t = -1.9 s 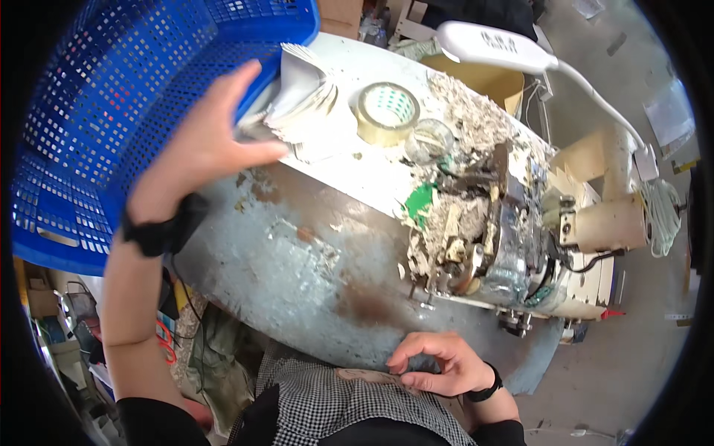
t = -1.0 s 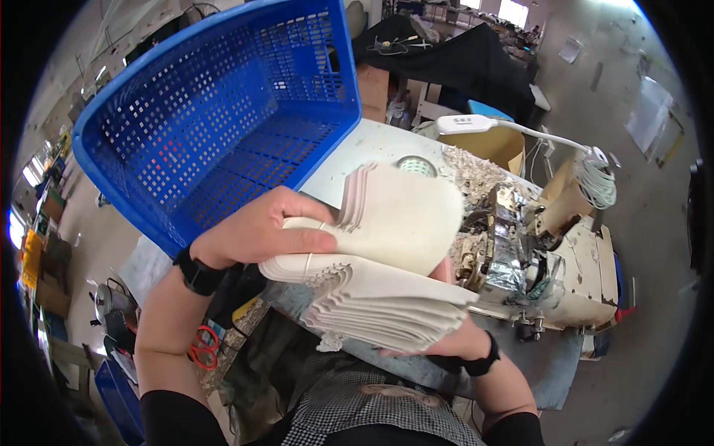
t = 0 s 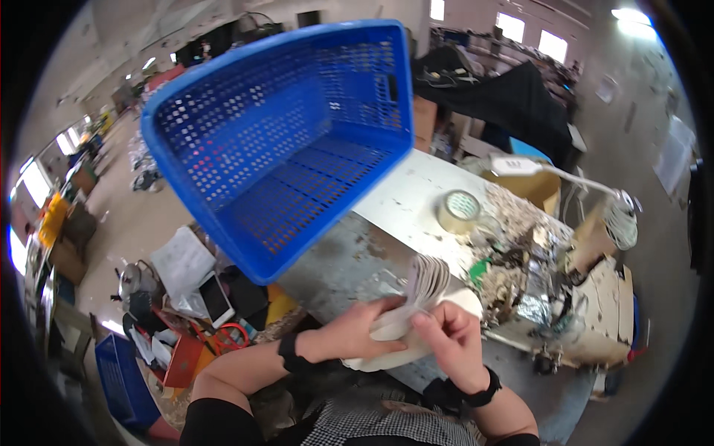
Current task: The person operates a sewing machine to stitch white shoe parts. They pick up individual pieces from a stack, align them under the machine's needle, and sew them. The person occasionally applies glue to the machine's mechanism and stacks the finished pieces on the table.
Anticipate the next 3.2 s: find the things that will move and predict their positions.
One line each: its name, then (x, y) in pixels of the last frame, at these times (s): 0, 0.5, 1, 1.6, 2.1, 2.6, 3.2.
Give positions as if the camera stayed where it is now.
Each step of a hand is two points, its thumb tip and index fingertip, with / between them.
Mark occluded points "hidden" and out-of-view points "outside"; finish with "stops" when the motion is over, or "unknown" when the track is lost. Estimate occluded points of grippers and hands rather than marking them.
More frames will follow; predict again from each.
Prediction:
stack of white shoe parts: (418, 312) (398, 341) (390, 373) (321, 268) (410, 282) (411, 279) (417, 274)
thin white tie band: hidden hidden (453, 346) (401, 248) hidden hidden hidden
left hand: (402, 348)/(402, 295) (376, 355)/(375, 340) (339, 360)/(365, 345) (301, 290)/(297, 273) (385, 304)/(393, 280) (394, 302)/(403, 278) (389, 291)/(399, 267)
right hand: (418, 317)/(430, 338) (435, 317)/(419, 323) (460, 317)/(454, 321) (412, 233)/(424, 226) (427, 302)/(442, 293) (416, 299)/(443, 294) (426, 289)/(444, 292)

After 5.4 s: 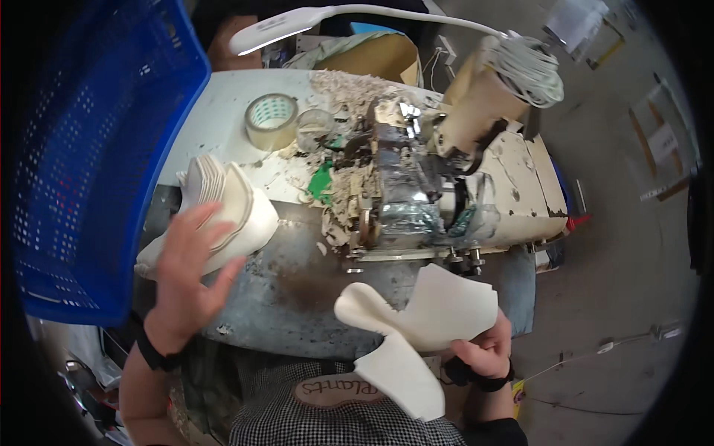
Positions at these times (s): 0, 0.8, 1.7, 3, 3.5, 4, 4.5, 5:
single white shoe part: (418, 329) (405, 341) (400, 340) (385, 340) (390, 343) (417, 343) (415, 339) (411, 336)
white scrap strip: hidden hidden hidden (486, 161) (458, 164) (441, 195) (436, 192) (455, 183)
left hand: (235, 264)/(225, 213) (375, 314)/(379, 301) (376, 310)/(379, 303) (358, 307)/(361, 301) (365, 311)/(368, 305) (403, 315)/(406, 307) (396, 312)/(398, 306) (394, 309)/(394, 303)
right hand: (447, 342)/(446, 311) (584, 388)/(582, 409) (446, 244)/(453, 221) (482, 174)/(484, 167) (472, 170)/(469, 162) (440, 208)/(444, 193) (447, 227)/(461, 208) (460, 213)/(470, 206)

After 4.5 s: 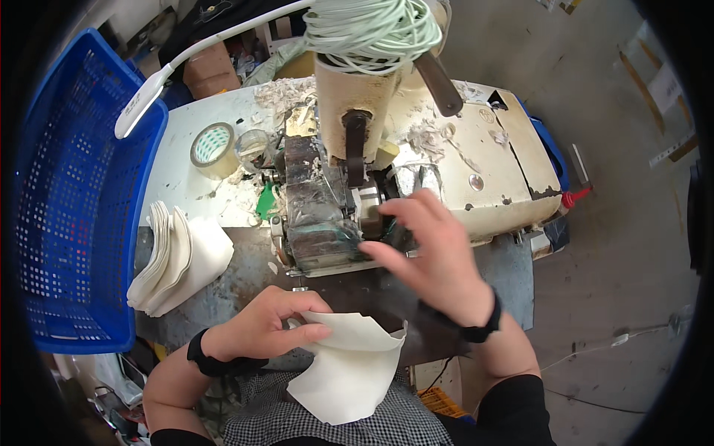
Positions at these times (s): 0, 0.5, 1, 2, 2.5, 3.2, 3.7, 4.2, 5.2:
single white shoe part: (348, 361) (343, 356) (447, 307) (473, 241) (469, 242) (468, 241) (467, 240) (439, 317) (327, 409)
white scrap strip: (357, 201) (381, 186) (378, 183) (378, 183) (378, 183) (378, 183) (378, 183) (378, 183) hidden
left hand: (324, 334)/(331, 326) (323, 331)/(328, 322) (270, 229)/(279, 226) (319, 238)/(332, 236) (291, 230)/(307, 221) (324, 230)/(334, 214) (325, 230)/(333, 215) (267, 233)/(263, 223) (278, 381)/(273, 370)
right hand: (378, 239)/(391, 214) (395, 219)/(402, 210) (479, 289)/(472, 260) (495, 212)/(492, 205) (493, 210)/(493, 203) (492, 210)/(493, 204) (493, 209)/(492, 203) (470, 289)/(467, 277) (363, 164)/(356, 140)

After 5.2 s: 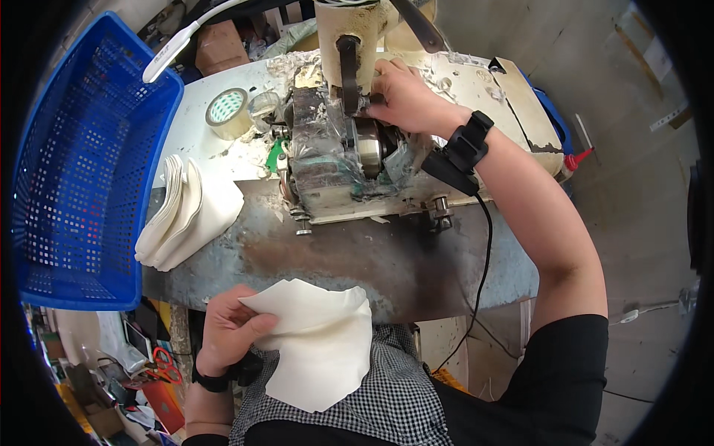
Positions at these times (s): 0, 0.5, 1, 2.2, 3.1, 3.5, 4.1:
single white shoe part: (316, 338) (315, 340) (324, 330) (328, 343) (282, 300) stops
squeeze bottle with red nozzle: (568, 166) (568, 166) (568, 166) (430, 136) (428, 135) (431, 123) (429, 124)
left hand: (272, 322)/(269, 310) (270, 318)/(266, 307) (281, 303)/(277, 290) (286, 317)/(280, 302) (303, 98)/(305, 84) (305, 106)/(307, 91) (312, 99)/(317, 88)
right hand: (365, 114)/(359, 94) (463, 192)/(445, 180) (576, 188)/(584, 186) (462, 163)/(466, 140) (464, 160)/(471, 142) (463, 138)/(466, 120) (455, 134)/(452, 127)

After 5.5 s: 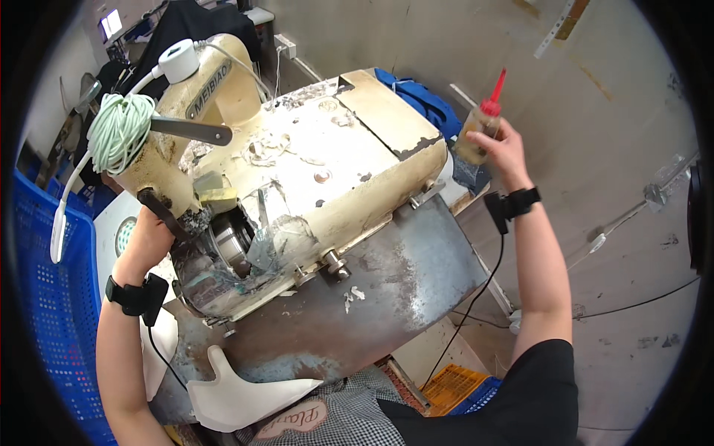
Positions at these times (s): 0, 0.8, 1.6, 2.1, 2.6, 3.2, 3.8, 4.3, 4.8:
single white shoe part: (238, 398) (238, 398) (238, 398) (238, 398) (227, 400) (230, 397) (244, 367) (238, 333) (226, 319)
squeeze bottle with red nozzle: (480, 132) (451, 133) stops
left hand: (180, 212)/(188, 196) (190, 215)/(194, 196) (185, 241)/(193, 226) (171, 243)/(169, 228) (206, 432)/(210, 393) (206, 395)/(205, 380) (195, 357)/(196, 341) (204, 318)/(207, 329) (194, 299)/(194, 314)
right hand: (470, 135)/(476, 120) (236, 204)/(231, 176) (210, 192)/(205, 191) (236, 184)/(232, 165) (271, 438)/(262, 418) (257, 416)/(251, 402) (269, 352)/(263, 335) (261, 314)/(261, 299) (243, 300)/(244, 283)

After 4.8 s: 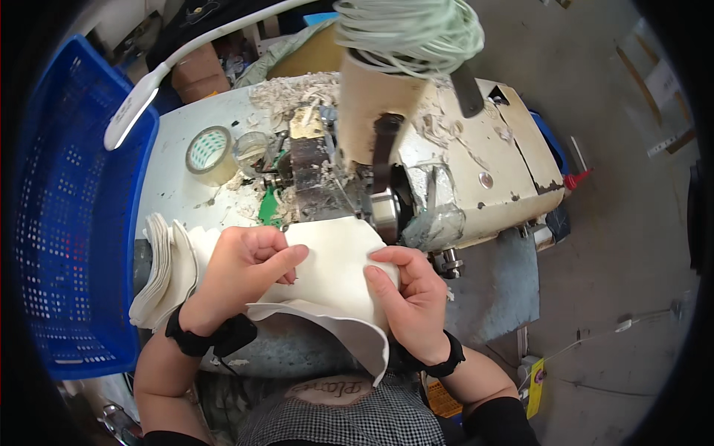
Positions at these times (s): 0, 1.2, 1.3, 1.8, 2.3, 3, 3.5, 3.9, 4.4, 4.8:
single white shoe part: (329, 284) (317, 288) (317, 289) (294, 264) (342, 262) (402, 267) (450, 237) (375, 312) (372, 304) (365, 294)
left hand: (303, 252)/(293, 269) (297, 254)/(294, 239) (294, 256)/(291, 241) (295, 211)/(297, 199) (331, 202)/(332, 192) (337, 214)/(326, 207) (383, 254)/(347, 300) (332, 331)/(357, 311) (360, 274)/(356, 293) (355, 248)/(340, 273)
right hand: (371, 273)/(374, 254) (345, 331)/(330, 305) (341, 331)/(327, 304) (300, 329)/(302, 267) (357, 308)/(361, 265) (417, 274)/(416, 254) (508, 239)/(494, 227) (430, 345)/(423, 330) (400, 342)/(395, 324) (400, 322)/(406, 296)

